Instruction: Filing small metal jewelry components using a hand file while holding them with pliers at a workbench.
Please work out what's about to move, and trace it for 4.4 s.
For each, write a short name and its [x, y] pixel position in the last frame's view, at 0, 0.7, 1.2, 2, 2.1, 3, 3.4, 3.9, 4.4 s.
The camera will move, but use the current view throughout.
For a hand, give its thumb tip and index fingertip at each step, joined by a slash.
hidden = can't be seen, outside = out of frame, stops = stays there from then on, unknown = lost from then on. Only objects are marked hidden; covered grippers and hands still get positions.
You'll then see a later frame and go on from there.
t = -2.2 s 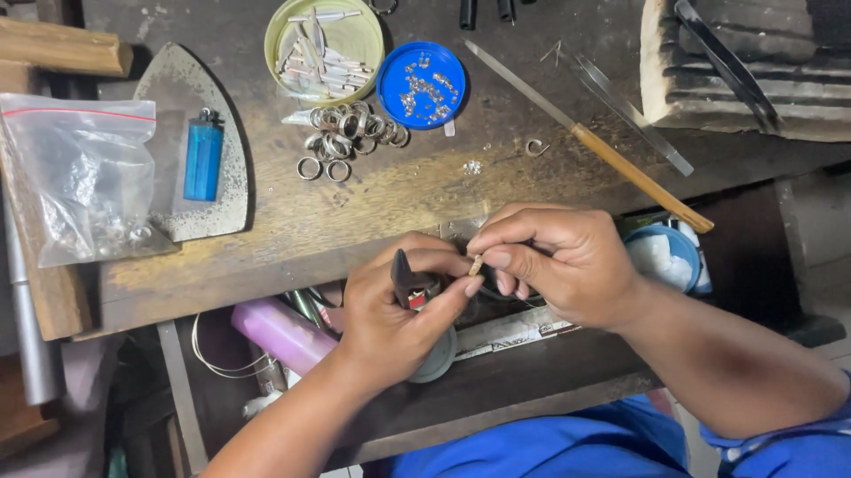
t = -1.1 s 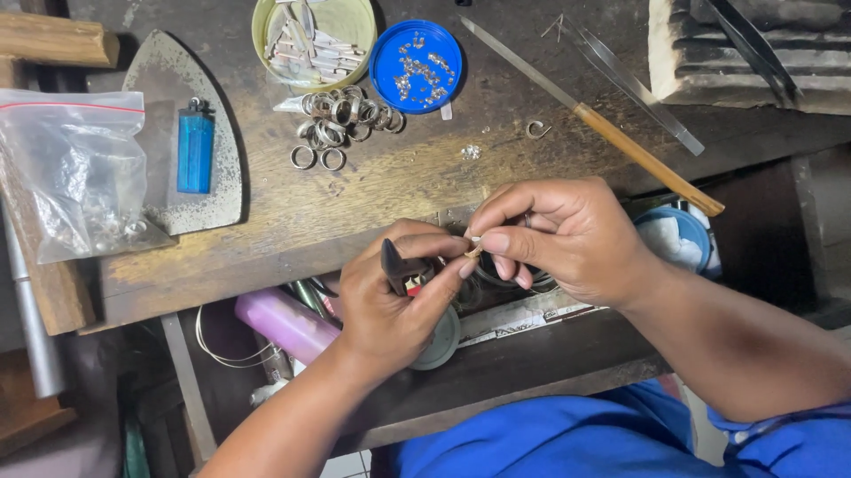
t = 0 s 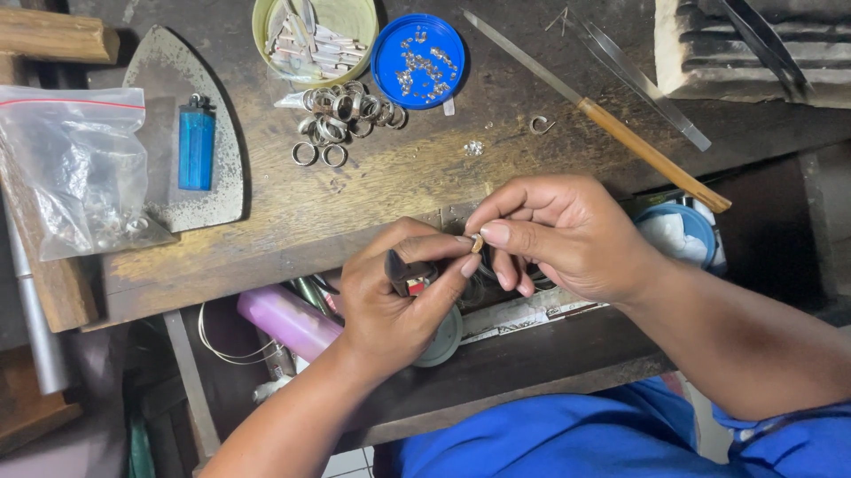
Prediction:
dark metal pliers: [402, 271] [397, 265] [391, 258] [393, 232] [393, 233] [399, 243] [397, 244] [387, 241] [363, 227]
open metal ring band: [476, 243] [473, 243] [468, 241] [468, 242] [468, 242] [469, 240] [470, 241] [501, 203] [536, 147]
left hand: [472, 258]/[466, 249] [470, 254]/[467, 252] [461, 248]/[465, 247] [464, 246]/[468, 250] [462, 247]/[466, 250] [466, 246]/[466, 254] [464, 246]/[466, 252] [455, 243]/[459, 231] [424, 216]/[425, 206]
right hand: [488, 234]/[468, 231] [485, 236]/[465, 235] [486, 241]/[471, 236] [484, 242]/[472, 235] [484, 240]/[472, 233] [486, 236]/[473, 229] [486, 237]/[473, 230] [508, 204]/[491, 197] [541, 154]/[524, 132]

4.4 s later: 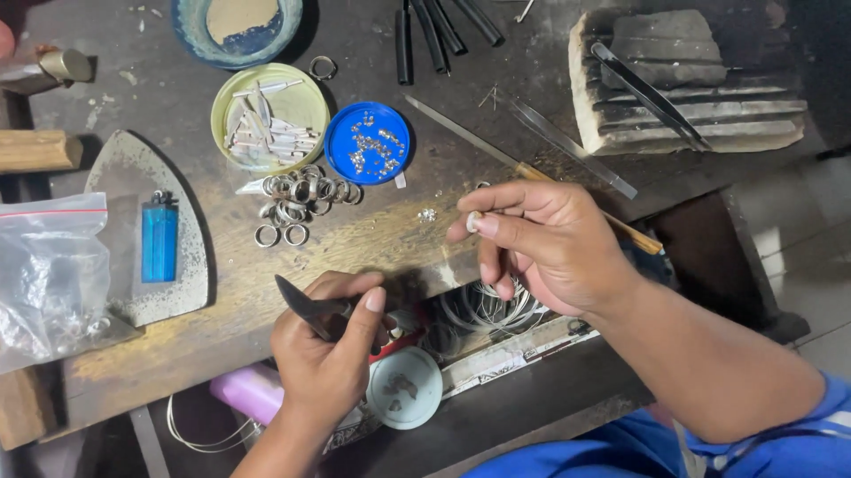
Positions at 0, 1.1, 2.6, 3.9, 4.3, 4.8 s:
dark metal pliers: [319, 312] [308, 303] [305, 299] stops
open metal ring band: [473, 222] [482, 196] [425, 156] stops
left hand: [378, 294]/[378, 284] [366, 285]/[369, 278] stops
right hand: [478, 228]/[460, 210] [486, 213]/[484, 199] [509, 214]/[473, 204] [443, 156]/[428, 136] [454, 152]/[424, 139] [467, 141]/[421, 138]

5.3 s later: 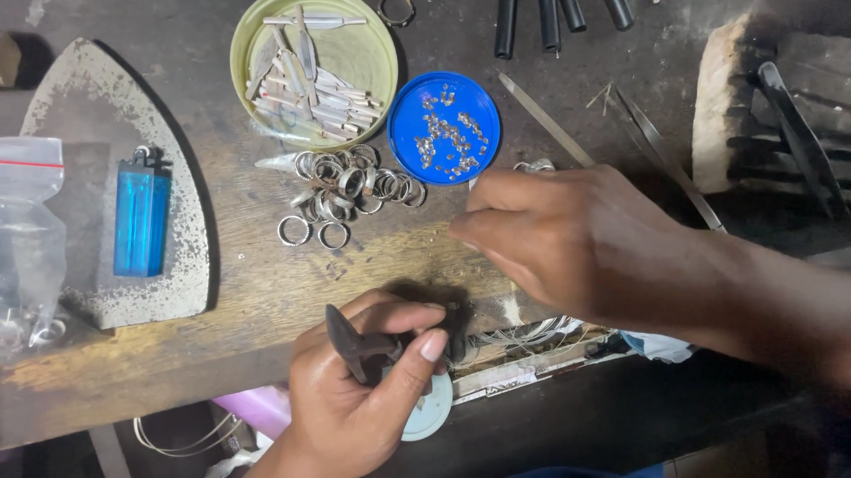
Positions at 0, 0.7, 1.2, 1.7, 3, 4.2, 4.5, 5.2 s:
dark metal pliers: [358, 349] [358, 348] [358, 347] [353, 345] [497, 360] [499, 366] [497, 366] [510, 380]
tiny silver jewelry component: hidden hidden hidden hidden [596, 264] [547, 326] [546, 327] [561, 341]
left hand: [435, 335]/[434, 316] [434, 335]/[433, 317] [436, 336]/[435, 318] [435, 331]/[437, 315] [531, 369]/[487, 396] [493, 392]/[480, 349] [491, 393]/[480, 352] [528, 404]/[513, 365]
right hand: [473, 245]/[460, 230] [465, 239]/[465, 241] [469, 248]/[483, 255] [469, 238]/[482, 258] [604, 262]/[593, 265] [569, 330]/[565, 340] [569, 330]/[564, 335] [567, 332]/[564, 332]

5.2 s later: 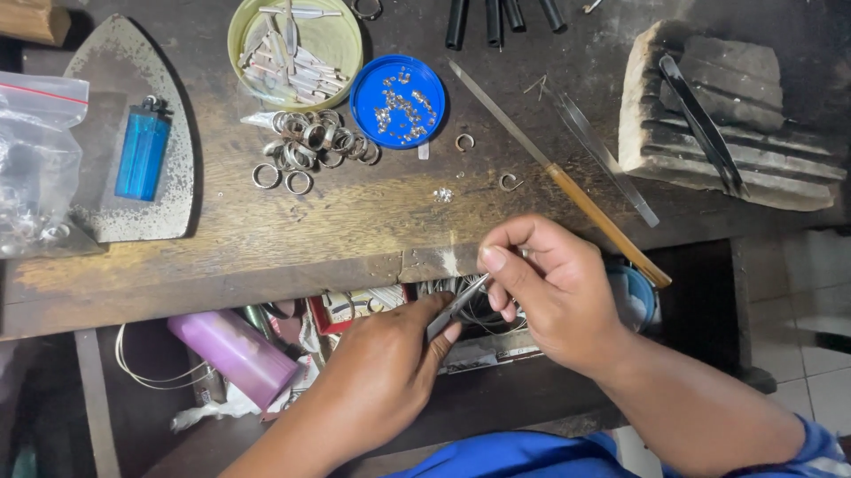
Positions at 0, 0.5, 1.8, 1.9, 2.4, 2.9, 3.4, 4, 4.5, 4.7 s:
dark metal pliers: [447, 313] [450, 311] [436, 298] [435, 297] [444, 311] [445, 313] [444, 310] [418, 318] [429, 310] [429, 316]
hand file with wooden handle: [555, 170] [555, 170] [555, 170] [555, 170] [555, 170] [555, 170] [555, 170] [552, 168] [603, 210] [539, 327]
tiny silver jewelry component: [488, 274] [489, 279] [475, 254] [474, 253] [490, 275] [491, 280] [492, 274] [448, 285] [458, 279] [459, 284]
left hand: [457, 330]/[453, 305] [442, 334]/[443, 281] [438, 314]/[427, 301] [440, 315]/[426, 308] [444, 328]/[429, 328] [448, 328]/[444, 311] [444, 326]/[432, 326] [432, 325]/[409, 344] [438, 318]/[416, 334] [437, 320]/[420, 331]
right hand: [485, 256]/[487, 260] [501, 240]/[495, 258] [508, 243]/[490, 244] [502, 256]/[490, 242] [496, 284]/[487, 268] [495, 287]/[490, 273] [495, 284]/[487, 265] [562, 175]/[561, 158] [608, 232]/[608, 220] [549, 339]/[526, 291]

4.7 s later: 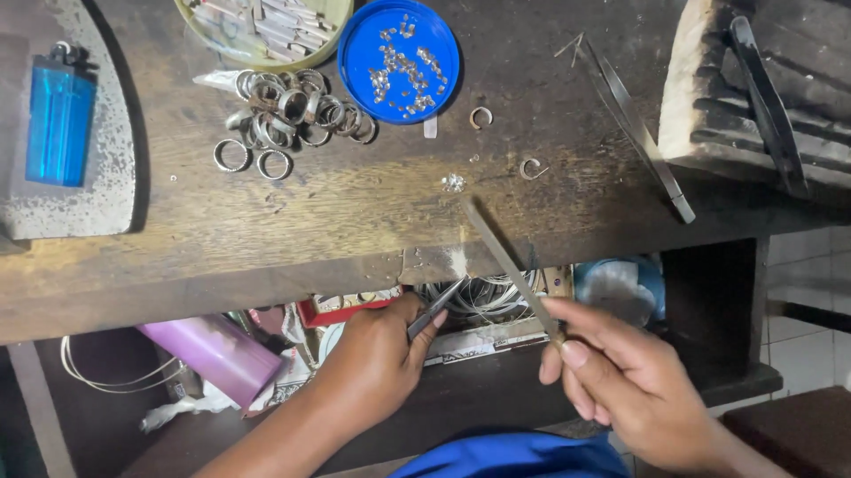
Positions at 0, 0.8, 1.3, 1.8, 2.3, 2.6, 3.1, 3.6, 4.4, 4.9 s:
dark metal pliers: [429, 315] [434, 308] [433, 305] [432, 306] [432, 306] [431, 306] [432, 305] [446, 339] [444, 349] [445, 349]
hand file with wooden handle: [555, 332] [526, 348] [522, 348] [532, 355] [534, 349] [504, 323] [504, 307] [510, 319] [509, 332] [510, 329]
tiny silver jewelry component: [464, 279] [469, 276] [469, 272] [470, 272] [469, 272] [469, 271] [470, 271] [505, 315] [488, 335] [489, 333]
left hand: [439, 321]/[419, 332] [437, 317]/[419, 329] [435, 318]/[423, 328] [435, 318]/[418, 331] [433, 318]/[419, 326] [427, 322]/[419, 325] [422, 323]/[416, 322] [446, 355]/[424, 353] [455, 364]/[425, 362] [456, 365]/[424, 362]
right hand: [572, 355]/[546, 297] [542, 365]/[520, 322] [536, 363]/[518, 318] [549, 368]/[526, 327] [547, 365]/[530, 324] [518, 338]/[501, 298] [521, 320]/[499, 278] [487, 331]/[496, 300] [487, 335]/[484, 322] [493, 337]/[495, 301]

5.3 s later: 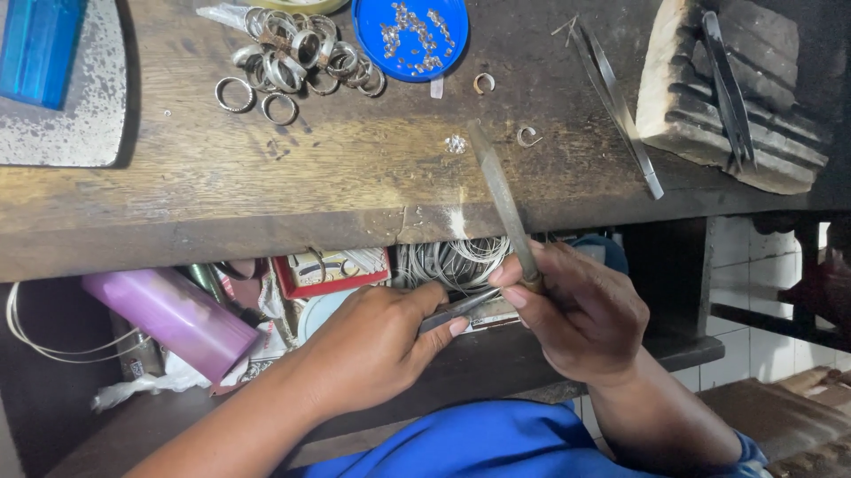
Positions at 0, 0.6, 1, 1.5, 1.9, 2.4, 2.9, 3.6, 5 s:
dark metal pliers: [451, 313] [425, 283] [431, 276] [429, 277] stops
hand file with wooden handle: [531, 276] [536, 288] [545, 338] [524, 326] [508, 301] [524, 284] [502, 288] [522, 318] [514, 264]
tiny silver jewelry component: [500, 289] [461, 250] stops
left hand: [463, 326]/[425, 325] [431, 295]/[407, 311] [438, 289]/[418, 301] [430, 291]/[419, 300] [430, 287]/[419, 296] [432, 283]/[412, 299] stops
right hand: [510, 282]/[507, 265] [545, 311]/[540, 259] [560, 350]/[540, 308] [535, 339]/[518, 296] [520, 312]/[504, 271] [537, 298]/[524, 257] [513, 299]/[495, 260] [529, 325]/[504, 319] [524, 273]/[511, 237]

